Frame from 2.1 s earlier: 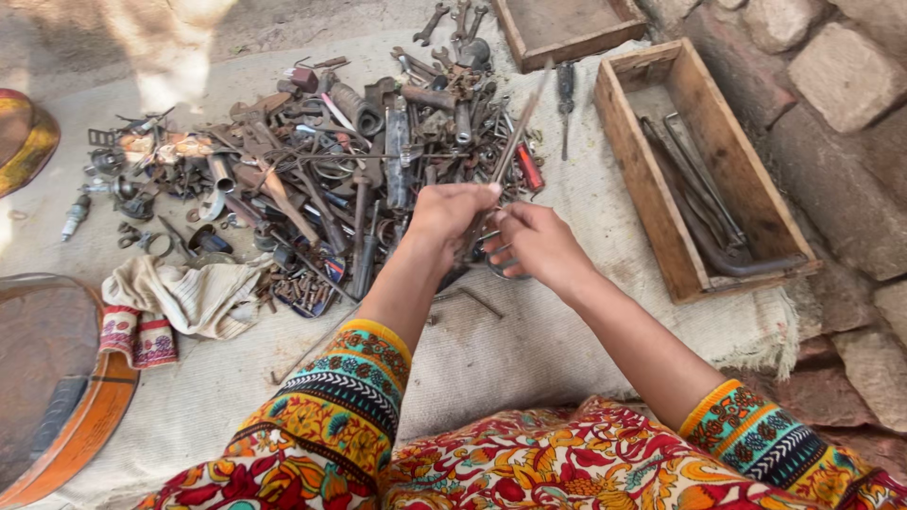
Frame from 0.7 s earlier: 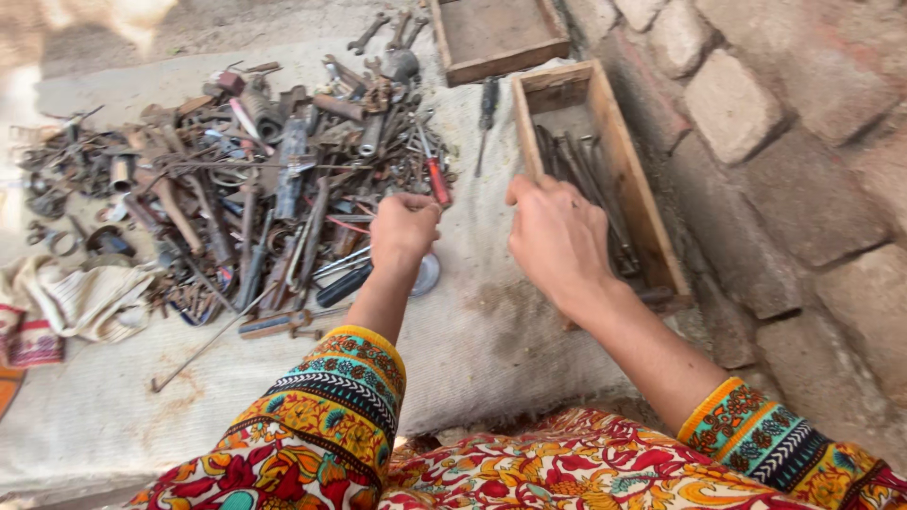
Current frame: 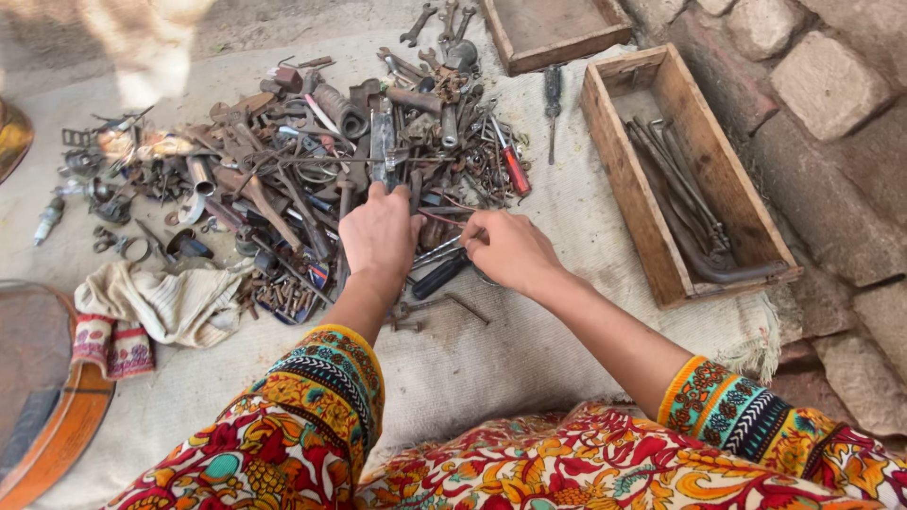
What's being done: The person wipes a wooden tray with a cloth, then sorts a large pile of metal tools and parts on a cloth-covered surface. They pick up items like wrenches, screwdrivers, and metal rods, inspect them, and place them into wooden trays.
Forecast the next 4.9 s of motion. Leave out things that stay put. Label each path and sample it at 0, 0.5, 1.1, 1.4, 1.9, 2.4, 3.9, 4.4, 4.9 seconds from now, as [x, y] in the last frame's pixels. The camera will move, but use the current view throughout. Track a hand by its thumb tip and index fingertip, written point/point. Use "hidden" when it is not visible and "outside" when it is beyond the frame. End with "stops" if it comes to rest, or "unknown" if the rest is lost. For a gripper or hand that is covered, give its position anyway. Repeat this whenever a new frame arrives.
dark flat metal bar: [414, 191] [420, 191] [626, 146] [652, 179] hidden hidden hidden hidden hidden
thin steel rod: [378, 235] [378, 235] [378, 235] [378, 235] [378, 235] [394, 211] [470, 224] [591, 200] [695, 174]
thin dark rusty rod: [347, 160] [347, 160] [347, 160] [347, 160] [347, 160] [347, 160] [452, 170] [614, 191] [743, 205]
left hand: [420, 222]/[400, 207] [426, 201]/[412, 193] [601, 124]/[583, 117] [619, 170]/[608, 158] [495, 205]/[484, 197] [405, 240]/[389, 244] [403, 216]/[462, 257] [545, 174]/[553, 215] [618, 103]/[602, 134]
right hand: [469, 246]/[467, 240] [462, 247]/[459, 246] [651, 194]/[655, 191] [670, 203]/[681, 213] [621, 192]/[623, 185] [503, 228]/[501, 224] [546, 178]/[536, 184] [719, 165]/[707, 163] [817, 201]/[794, 199]

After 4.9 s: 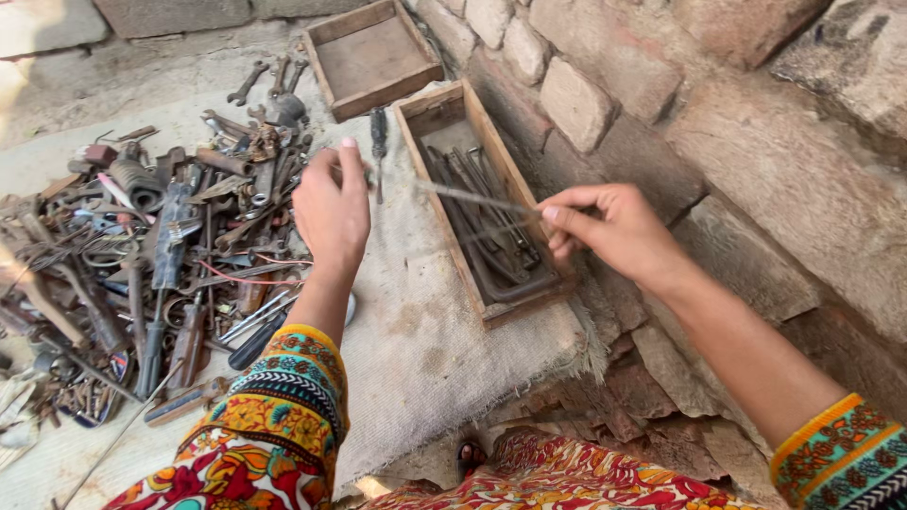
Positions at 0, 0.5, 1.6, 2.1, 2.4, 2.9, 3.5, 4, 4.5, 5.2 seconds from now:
thin steel rod: [479, 198] [502, 167] hidden hidden hidden hidden hidden hidden hidden hidden
thin dark rusty rod: [496, 228] [510, 174] hidden hidden hidden hidden hidden hidden hidden hidden
long thin rod with bent tip: [120, 432] [120, 432] [120, 432] [120, 432] [120, 432] [158, 388] [48, 392] [163, 348] [213, 278] [414, 238]
shiny steel spokes: [255, 320] [255, 320] [255, 320] [255, 320] [255, 320] [255, 320] [239, 320] [258, 322] [223, 244] [405, 218]
bent red wire: [255, 269] [255, 269] [255, 269] [255, 269] [255, 269] [255, 269] [255, 269] [255, 269] [274, 260] [295, 251]
left hand: [350, 143]/[359, 171] [507, 197]/[486, 170] [482, 230]/[493, 197] [402, 217]/[407, 194] [237, 279]/[238, 272] [182, 380]/[184, 371] [73, 338]/[76, 336] [189, 326]/[191, 328] [246, 262]/[253, 266] [344, 250]/[359, 249]
right hand: [554, 218]/[541, 217] [542, 188]/[542, 174] [525, 245]/[520, 236] [441, 235]/[436, 227] [321, 280]/[311, 275] [297, 296]/[308, 277] [309, 301]/[317, 292] [318, 303]/[317, 291] [285, 239]/[290, 238] [418, 209]/[404, 223]

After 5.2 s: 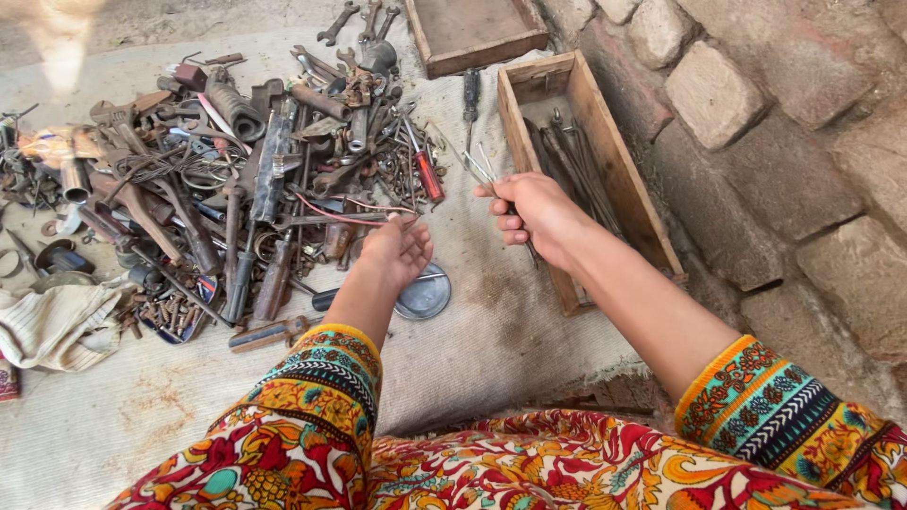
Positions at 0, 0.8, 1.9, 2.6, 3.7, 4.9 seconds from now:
long thin rod with bent tip: [507, 213] [584, 202] hidden hidden hidden hidden
shiny steel spokes: [499, 191] [566, 176] [573, 211] stops
bent red wire: [354, 211] [551, 129] [558, 176] stops
red-handled screwdriver: [425, 170] [425, 170] [425, 170] [431, 190] [443, 191] [443, 191]
short thin metal pin: hidden hidden [444, 162] [429, 142] [416, 226] hidden
left hand: [402, 216]/[416, 218] [567, 193]/[576, 201] [404, 205]/[389, 197] [421, 183]/[408, 190] [293, 162]/[275, 166] [437, 198]/[441, 194]
right hand: [499, 184]/[482, 197] [564, 171]/[562, 198] [437, 171]/[438, 163] [422, 143]/[412, 163] [383, 196]/[370, 197] [555, 181]/[565, 162]

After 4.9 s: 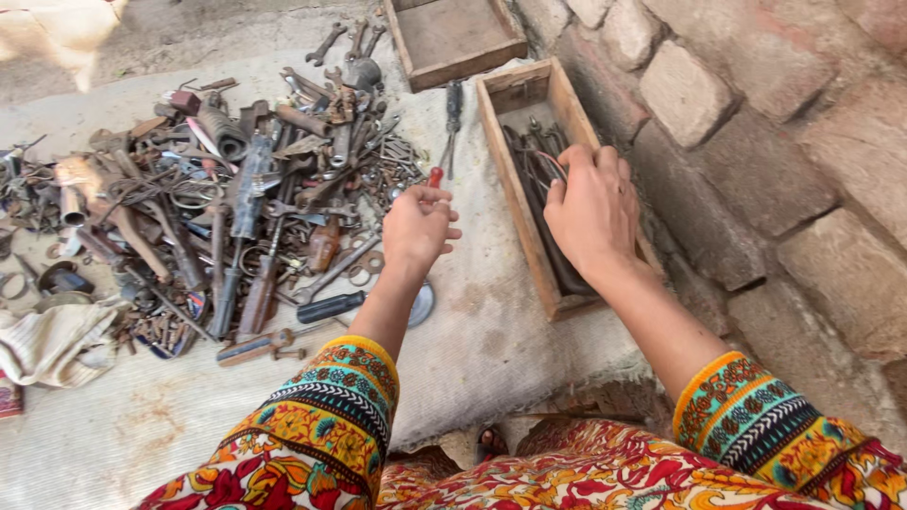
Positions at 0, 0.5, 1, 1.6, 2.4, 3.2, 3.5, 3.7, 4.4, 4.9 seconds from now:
large rusty pincers: [130, 234] [130, 234] [130, 234] [155, 257] [100, 309] [103, 327] stops
twisted wire loop: hidden hidden hidden [194, 200] [194, 218] [480, 179] [604, 196] [613, 167] hidden hidden
long black plastic-wrapped pack: [252, 184] [252, 184] [252, 184] [252, 184] [252, 184] [252, 184] [252, 184] [252, 184] [252, 184] [292, 187]
left hand: [442, 203]/[447, 199] [289, 228]/[294, 224] [225, 252]/[178, 253] [180, 267]/[204, 271] [124, 323]/[142, 340] [423, 212]/[429, 205] [529, 230]/[536, 205] [569, 242]/[574, 206] [398, 206]/[382, 184] [307, 229]/[279, 208]
right hand: [559, 182]/[569, 162] [376, 220]/[374, 225] [235, 250]/[249, 252] [213, 225]/[230, 206] [215, 249]/[240, 233] [480, 214]/[503, 204] [606, 217]/[626, 209] [614, 199]/[630, 194] [504, 190]/[519, 166] [400, 250]/[402, 236]

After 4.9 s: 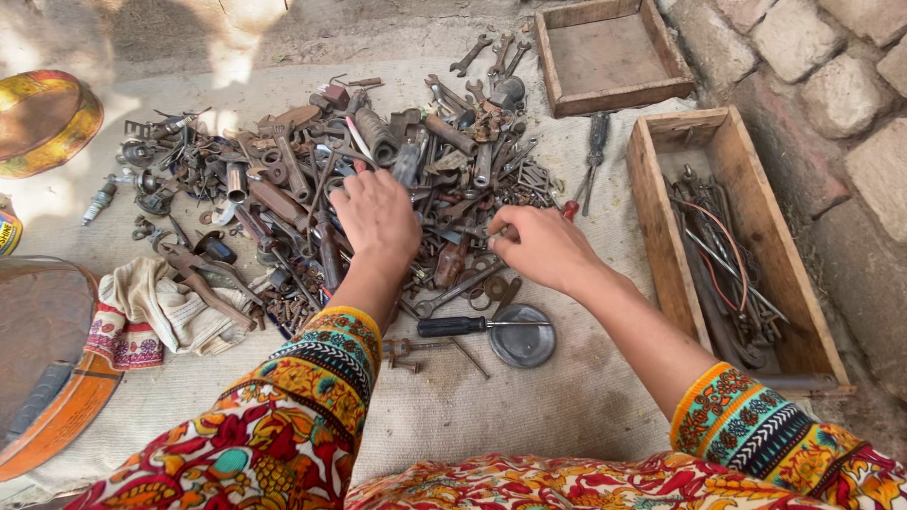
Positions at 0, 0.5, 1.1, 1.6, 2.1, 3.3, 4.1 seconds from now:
long black plastic-wrapped pack: [402, 170] [475, 143] [706, 190] [717, 177] [709, 175] [722, 208] [722, 208]
shiny double-ended ring wrench: hidden hidden hidden hidden hidden [296, 201] [337, 189]
left hand: [399, 213]/[378, 188] [475, 153]/[458, 156] [634, 185]/[592, 162] [612, 196]/[592, 187] [579, 210]/[578, 212] [358, 195]/[362, 193] [392, 207]/[394, 199]
right hand: [496, 245]/[496, 232] [541, 224]/[549, 166] [686, 204]/[696, 217] [700, 209]/[711, 162] [718, 218]/[717, 175] [396, 193]/[420, 223] [426, 194]/[427, 208]

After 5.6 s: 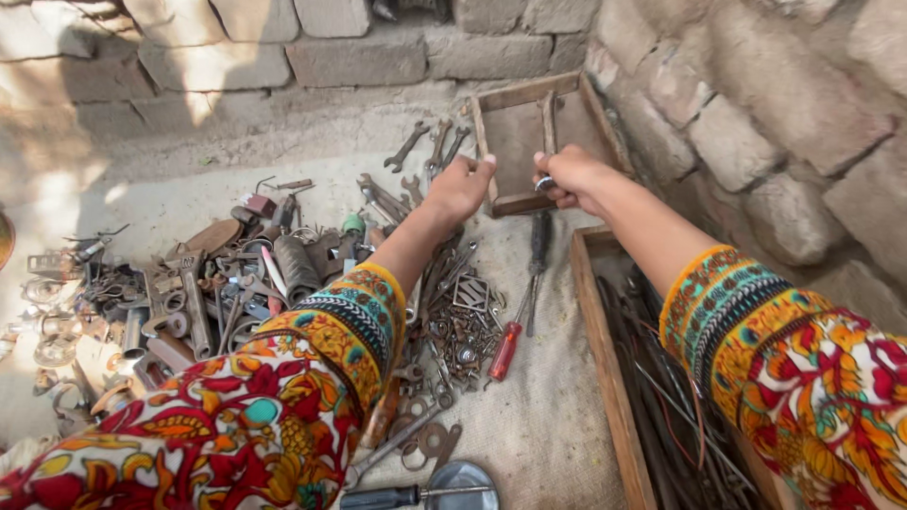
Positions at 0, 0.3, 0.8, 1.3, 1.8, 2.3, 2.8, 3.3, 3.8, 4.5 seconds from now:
shiny double-ended ring wrench: [547, 149] [535, 128] [528, 123] [500, 129] [486, 141] stops
slim rusty wrench: [550, 127] [521, 131] [511, 123] [475, 139] stops
rusty metal tube: [348, 241] [348, 241] [348, 241] [348, 241] [348, 241] [385, 243] [601, 291] [591, 300] [586, 316] [579, 347]
left hand: [494, 158]/[477, 169] [491, 173]/[475, 171] [487, 189]/[489, 179] [471, 199]/[470, 194] [336, 253]/[336, 245] [345, 289]/[332, 289] [552, 333]/[539, 304] [520, 330]/[509, 306] [487, 315]/[479, 299] [285, 310]/[288, 298]
right hand: [537, 156]/[540, 177] [517, 150]/[519, 158] [506, 158]/[514, 159] [487, 164]/[494, 167] [380, 252]/[397, 247] [401, 273]/[403, 280] [608, 299]/[615, 313] [597, 322]/[619, 309] [506, 312]/[517, 305] [298, 311]/[313, 274]

